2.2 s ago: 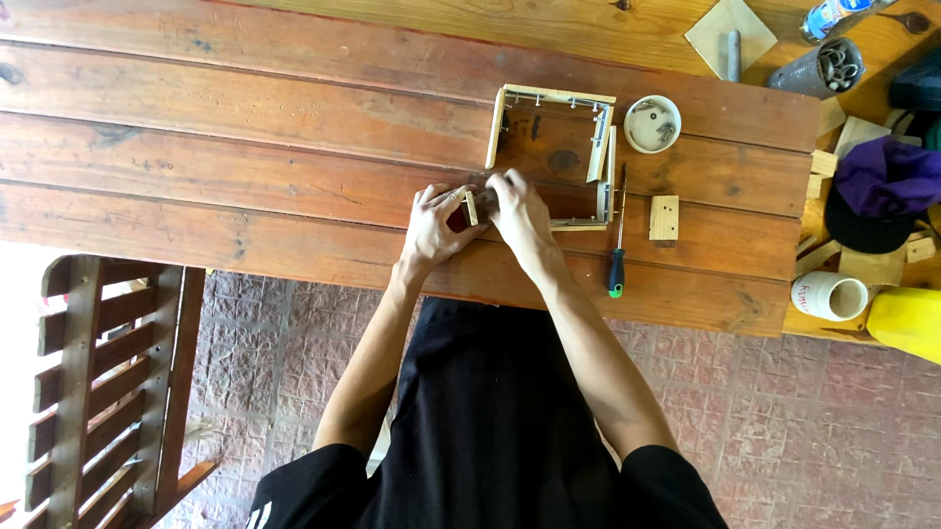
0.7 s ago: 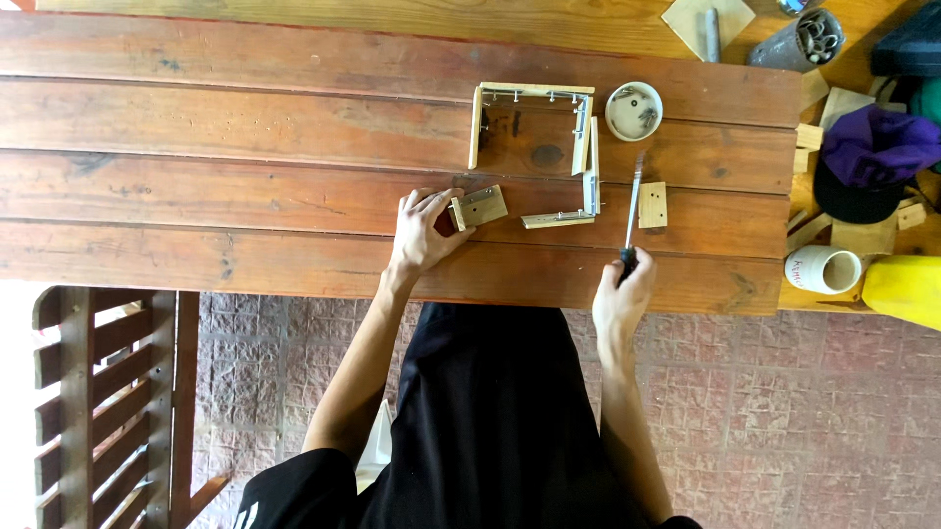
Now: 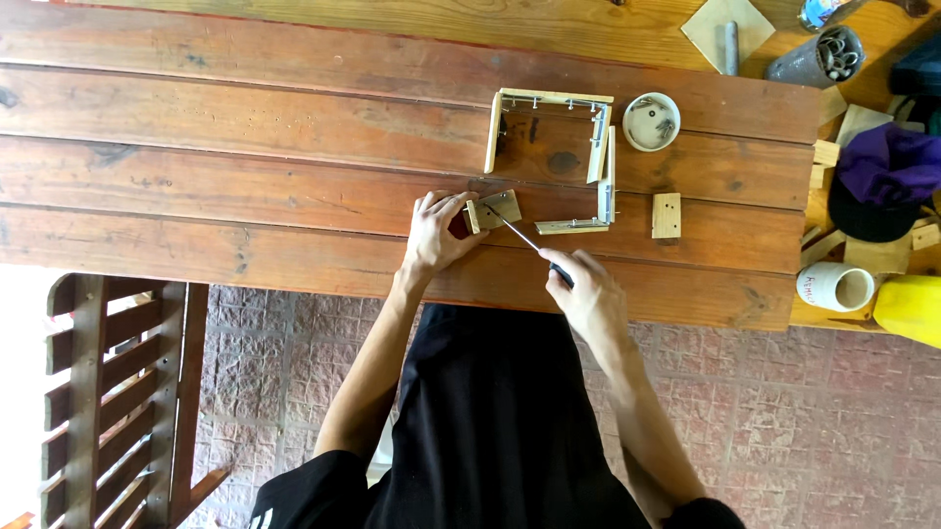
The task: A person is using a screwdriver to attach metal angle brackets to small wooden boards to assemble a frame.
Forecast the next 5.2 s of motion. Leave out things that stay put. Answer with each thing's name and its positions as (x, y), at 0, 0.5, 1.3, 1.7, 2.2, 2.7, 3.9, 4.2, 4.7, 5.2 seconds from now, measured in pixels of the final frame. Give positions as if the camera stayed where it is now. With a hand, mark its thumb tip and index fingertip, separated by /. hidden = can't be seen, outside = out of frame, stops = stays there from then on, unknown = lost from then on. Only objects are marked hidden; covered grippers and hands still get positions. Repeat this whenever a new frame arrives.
screwdriver with black and green handle: (531, 244) hidden hidden hidden (493, 148) (487, 185) (513, 212) (530, 230) (538, 256) (535, 268)
small wooden boards joined by an angle bracket: (491, 212) (482, 212) (480, 218) (485, 216) (491, 213) (478, 229) (485, 223) (486, 211) (491, 206) (497, 207)
left hand: (483, 237)/(474, 195) (488, 237)/(475, 193) (486, 239)/(475, 196) (483, 239)/(467, 217) (483, 238)/(476, 194) (478, 237)/(468, 209) (478, 238)/(478, 198) (476, 194)/(479, 190) (477, 191)/(486, 185) (480, 203)/(483, 195)
right hand: (551, 276)/(541, 257) (527, 211)/(520, 215) (471, 189)/(480, 193) (439, 205)/(454, 205) (465, 138)/(482, 184) (453, 174)/(485, 220) (486, 202)/(489, 202) (509, 228)/(514, 222) (537, 277)/(537, 258) (534, 305)/(533, 277)

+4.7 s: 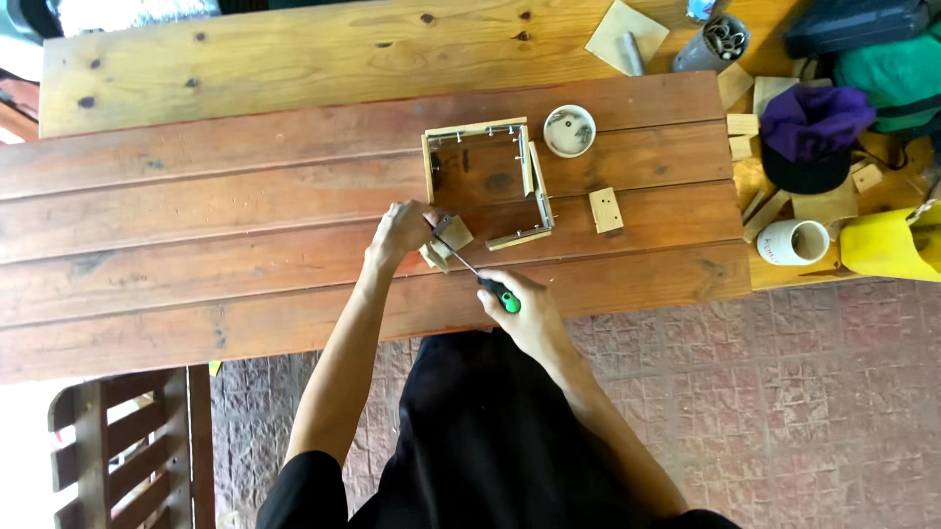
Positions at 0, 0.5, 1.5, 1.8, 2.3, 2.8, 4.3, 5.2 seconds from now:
screwdriver with black and green handle: (475, 272) (477, 285) (494, 293) (501, 296) (512, 297) (513, 296) (487, 288) (484, 286)
left hand: (429, 229)/(437, 222) (433, 240)/(435, 232) (431, 226)/(433, 213) (443, 233)/(452, 218) (449, 245)/(442, 220) (446, 242)/(445, 221) (438, 235)/(441, 220) (440, 231)/(444, 221)
right hand: (480, 292)/(477, 275) (486, 319)/(480, 293) (500, 329)/(496, 304) (506, 330)/(503, 305) (521, 325)/(520, 296) (521, 319)/(519, 291) (500, 316)/(489, 295) (493, 311)/(486, 295)

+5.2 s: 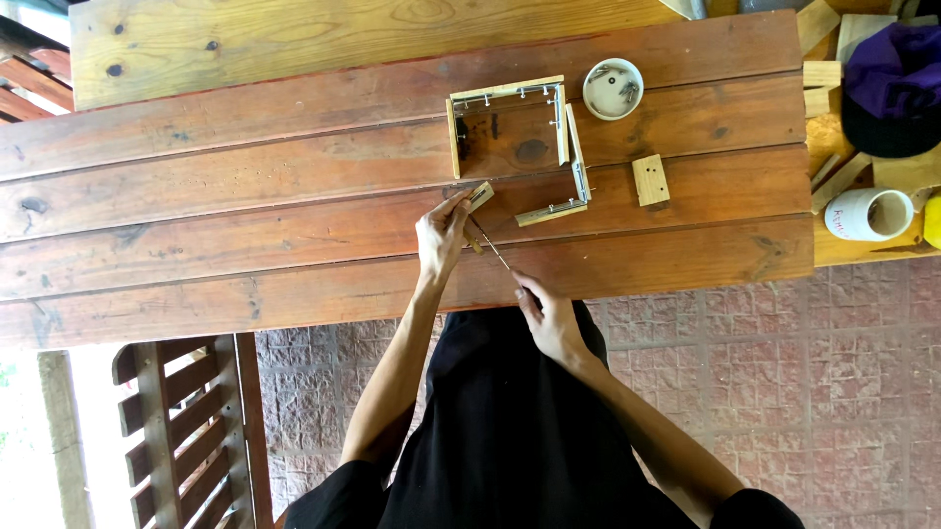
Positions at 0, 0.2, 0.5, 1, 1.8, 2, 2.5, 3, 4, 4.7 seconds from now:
screwdriver with black and green handle: (509, 267) (511, 274) (513, 275) (578, 286) (606, 234) stops
small wooden boards joined by an angle bracket: (475, 210) (477, 208) (475, 208) (461, 215) (463, 224) (463, 223) (458, 218) stops
right hand: (519, 292)/(512, 275) (522, 288)/(514, 276) (522, 286)/(519, 274) (580, 305)/(586, 289) (616, 199)/(623, 191) (610, 121)/(612, 121) (612, 100)/(611, 94) (615, 102)/(617, 95) (460, 203)/(464, 197) (469, 204)/(470, 202)

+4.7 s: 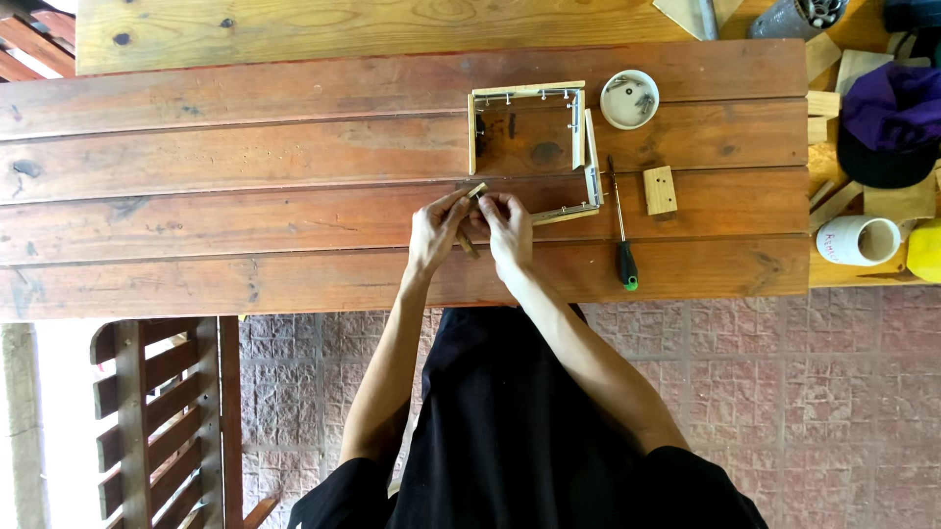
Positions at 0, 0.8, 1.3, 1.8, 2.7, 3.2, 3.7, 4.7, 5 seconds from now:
screwdriver with black and green handle: (623, 237) (623, 237) (623, 237) (623, 237) (623, 237) (625, 237) (571, 248) (534, 263) (533, 263)
right hand: (484, 199)/(485, 198) (490, 197)/(484, 206) (479, 201)/(480, 203) (488, 195)/(474, 219) (482, 210)/(472, 224) (612, 262)/(636, 248) (572, 286)/(590, 274) (545, 285)/(546, 277) (543, 285)/(544, 277)

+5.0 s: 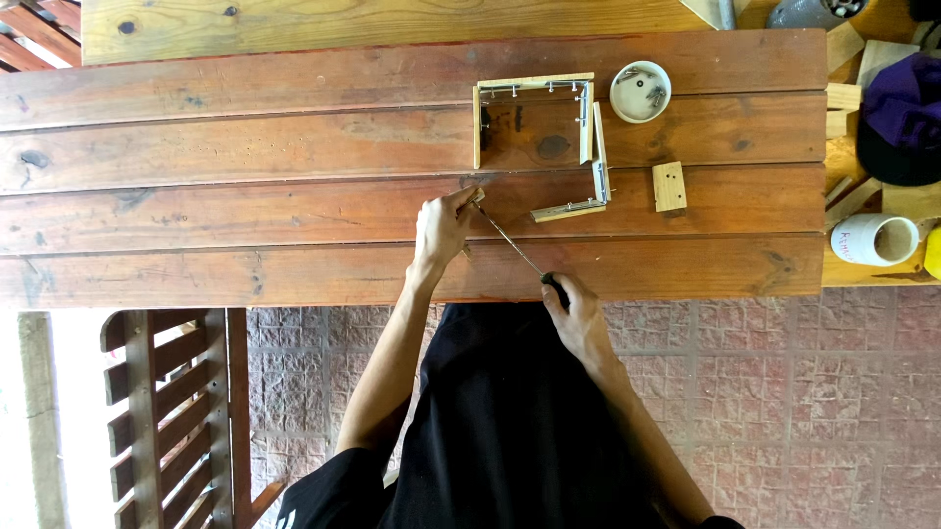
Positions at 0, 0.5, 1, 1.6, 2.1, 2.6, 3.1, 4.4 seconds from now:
screwdriver with black and green handle: (532, 264) (523, 263) (512, 266) (510, 263) (507, 256) (510, 263) (509, 265) (504, 268)
left hand: (472, 210)/(479, 189) (471, 210)/(475, 190) (467, 207)/(472, 188) (467, 207)/(472, 189) (466, 208)/(471, 190) (466, 207)/(472, 189) (467, 209)/(473, 190) (454, 212)/(459, 202)
right hand: (543, 285)/(545, 277) (533, 292)/(541, 271) (527, 284)/(526, 278) (523, 276)/(519, 272) (517, 283)/(514, 262) (520, 276)/(522, 274) (519, 282)/(514, 262) (514, 290)/(509, 266)

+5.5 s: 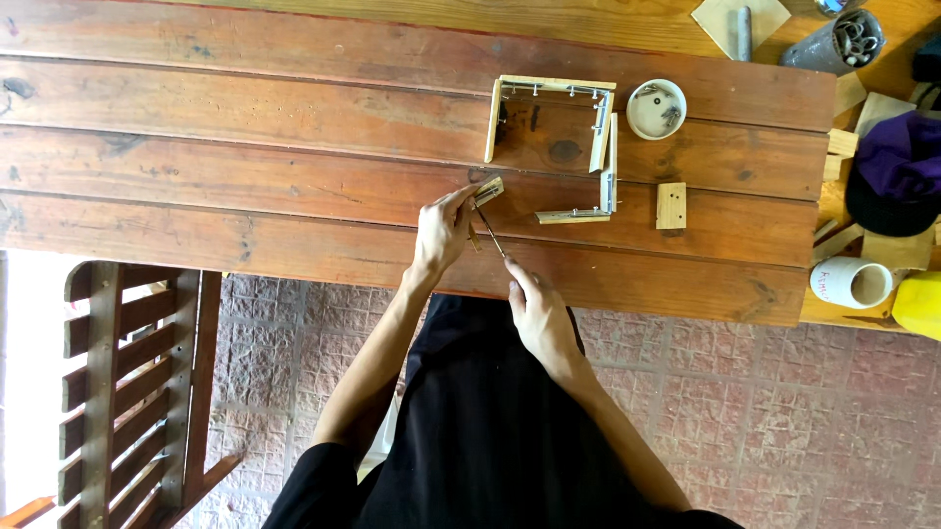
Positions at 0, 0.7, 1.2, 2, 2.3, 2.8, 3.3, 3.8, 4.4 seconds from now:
screwdriver with black and green handle: (504, 257) (503, 255) (505, 266) (558, 270) (538, 267) (531, 261) (541, 266) (560, 271) (591, 267)
small wooden boards joined by an angle bracket: (482, 198) (481, 198) (477, 199) (491, 211) (484, 207) (474, 210) (482, 206) (492, 196) (507, 204)
left hand: (471, 202)/(482, 188) (470, 200)/(481, 187) (466, 201)/(477, 187) (484, 215)/(475, 191) (479, 201)/(478, 192) (454, 198)/(462, 198) (480, 196)/(474, 185) (486, 183)/(481, 179) (490, 213)/(470, 186)
right hand: (514, 283)/(503, 259) (514, 283)/(507, 259) (511, 284)/(507, 264) (557, 292)/(560, 276) (536, 289)/(539, 270) (533, 280)/(534, 262) (543, 287)/(546, 270) (560, 294)/(564, 277) (597, 288)/(597, 272)

